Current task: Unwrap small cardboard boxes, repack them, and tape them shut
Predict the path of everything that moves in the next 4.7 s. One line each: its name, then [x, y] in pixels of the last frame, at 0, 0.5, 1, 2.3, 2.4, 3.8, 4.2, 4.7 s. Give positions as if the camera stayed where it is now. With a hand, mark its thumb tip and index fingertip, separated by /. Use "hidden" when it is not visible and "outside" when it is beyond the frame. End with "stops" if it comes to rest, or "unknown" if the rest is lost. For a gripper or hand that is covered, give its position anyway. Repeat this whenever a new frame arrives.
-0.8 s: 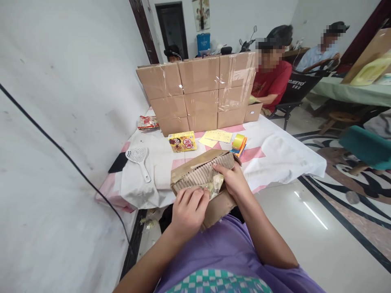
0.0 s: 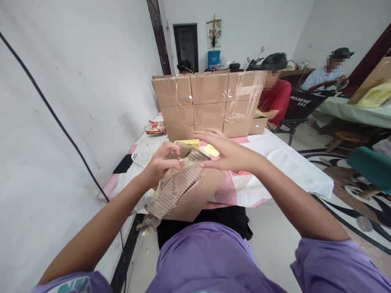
small torn cardboard box: [183, 186] [189, 182] [199, 171] [184, 170] [181, 175] [182, 187] [180, 188] [183, 181]
crumpled strip of used packing tape: [178, 161] [169, 155] [191, 144] [190, 158] [191, 162] [193, 172] [189, 167] [186, 149]
left hand: [181, 164]/[179, 170] [148, 134]/[154, 131] [189, 158]/[185, 151] [191, 144]/[189, 149] [195, 149]/[191, 153] [190, 158]/[188, 160] [188, 156]/[184, 158] [182, 138]/[182, 140]
right hand: [201, 167]/[194, 142] [193, 153]/[198, 156] [199, 151]/[197, 151] [192, 171]/[194, 158] [193, 169]/[192, 161] [200, 164]/[200, 172] [196, 165]/[197, 173] [200, 160]/[201, 168]

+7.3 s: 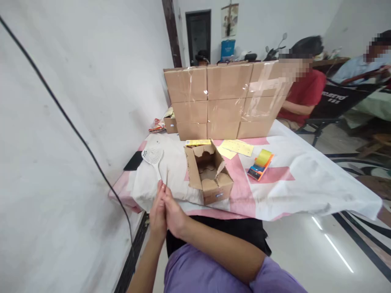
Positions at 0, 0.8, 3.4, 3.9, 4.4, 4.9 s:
small torn cardboard box: [209, 173] [209, 173] hidden hidden [207, 163] [204, 166]
left hand: [162, 200]/[163, 185] [178, 198]/[179, 206] unknown
right hand: [160, 193]/[157, 181] [178, 186]/[173, 183] unknown

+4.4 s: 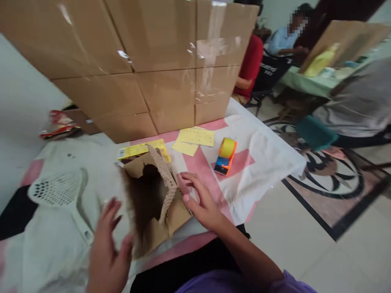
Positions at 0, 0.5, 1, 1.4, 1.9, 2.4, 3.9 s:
small torn cardboard box: [156, 198] [153, 197] [169, 189] [169, 192] [169, 183] [163, 187] [172, 179]
orange and blue tape dispenser: [225, 156] [225, 156] [225, 156] [225, 156] [225, 156] [225, 156] [221, 185]
right hand: [185, 197]/[184, 176] [165, 221]/[162, 188] [177, 197]/[171, 181] [178, 190]/[171, 187] [186, 180]/[175, 168] [184, 180]/[189, 160] [221, 182]/[218, 175]

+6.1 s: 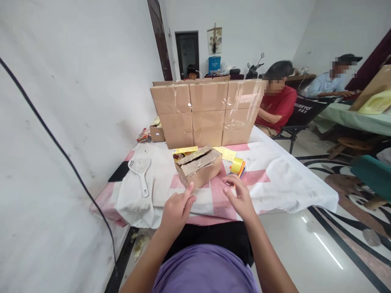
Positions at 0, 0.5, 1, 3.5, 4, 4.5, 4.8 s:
small torn cardboard box: [199, 167] [199, 167] [197, 169] [263, 129] [260, 128] stops
left hand: [192, 199]/[194, 183] [194, 188]/[189, 171] [191, 179]/[191, 164] unknown
right hand: [224, 186]/[223, 180] [222, 175]/[220, 177] [201, 159]/[201, 158] [257, 135]/[267, 128] [248, 140]/[251, 140] [212, 152]/[213, 148] [196, 145]/[196, 139]

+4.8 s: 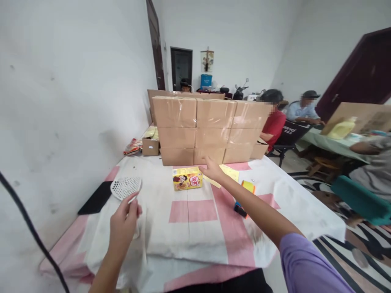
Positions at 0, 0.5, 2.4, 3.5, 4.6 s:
small torn cardboard box: [259, 149] [259, 149] [298, 144] [181, 191] [188, 206]
yellow snack carton: [188, 178] [188, 178] [188, 178] [201, 173] [220, 186]
left hand: [139, 200]/[140, 194] [146, 150]/[140, 150] [190, 186]/[189, 183] [175, 198]/[173, 185] [179, 215]/[186, 199]
right hand: [200, 166]/[200, 159] [150, 156]/[152, 150] [300, 167]/[300, 169] [205, 175]/[202, 167] [216, 183]/[214, 170]

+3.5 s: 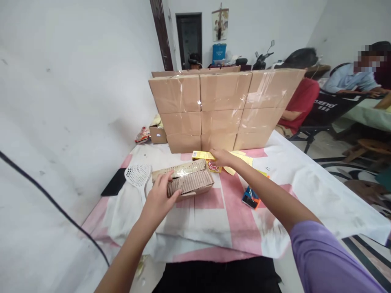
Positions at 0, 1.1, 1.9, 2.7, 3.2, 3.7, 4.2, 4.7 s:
small torn cardboard box: [183, 181] [188, 197] [188, 200] [183, 214] [172, 204] [173, 205] [173, 204] [184, 194]
yellow snack carton: [208, 161] [225, 175] [233, 196] [184, 192] [170, 194] hidden hidden hidden
left hand: [178, 187]/[176, 174] [180, 205]/[187, 190] [184, 209]/[187, 209] [158, 225]/[169, 221] [165, 229]/[176, 216] [147, 198]/[142, 203] [176, 210]/[184, 197] [205, 213]/[207, 203]
right hand: [213, 163]/[209, 155] [222, 173]/[220, 159] [199, 170]/[193, 164] [199, 206]/[184, 188] [179, 198]/[172, 190] [190, 174]/[182, 168] [221, 183]/[227, 169] [249, 194]/[249, 191]

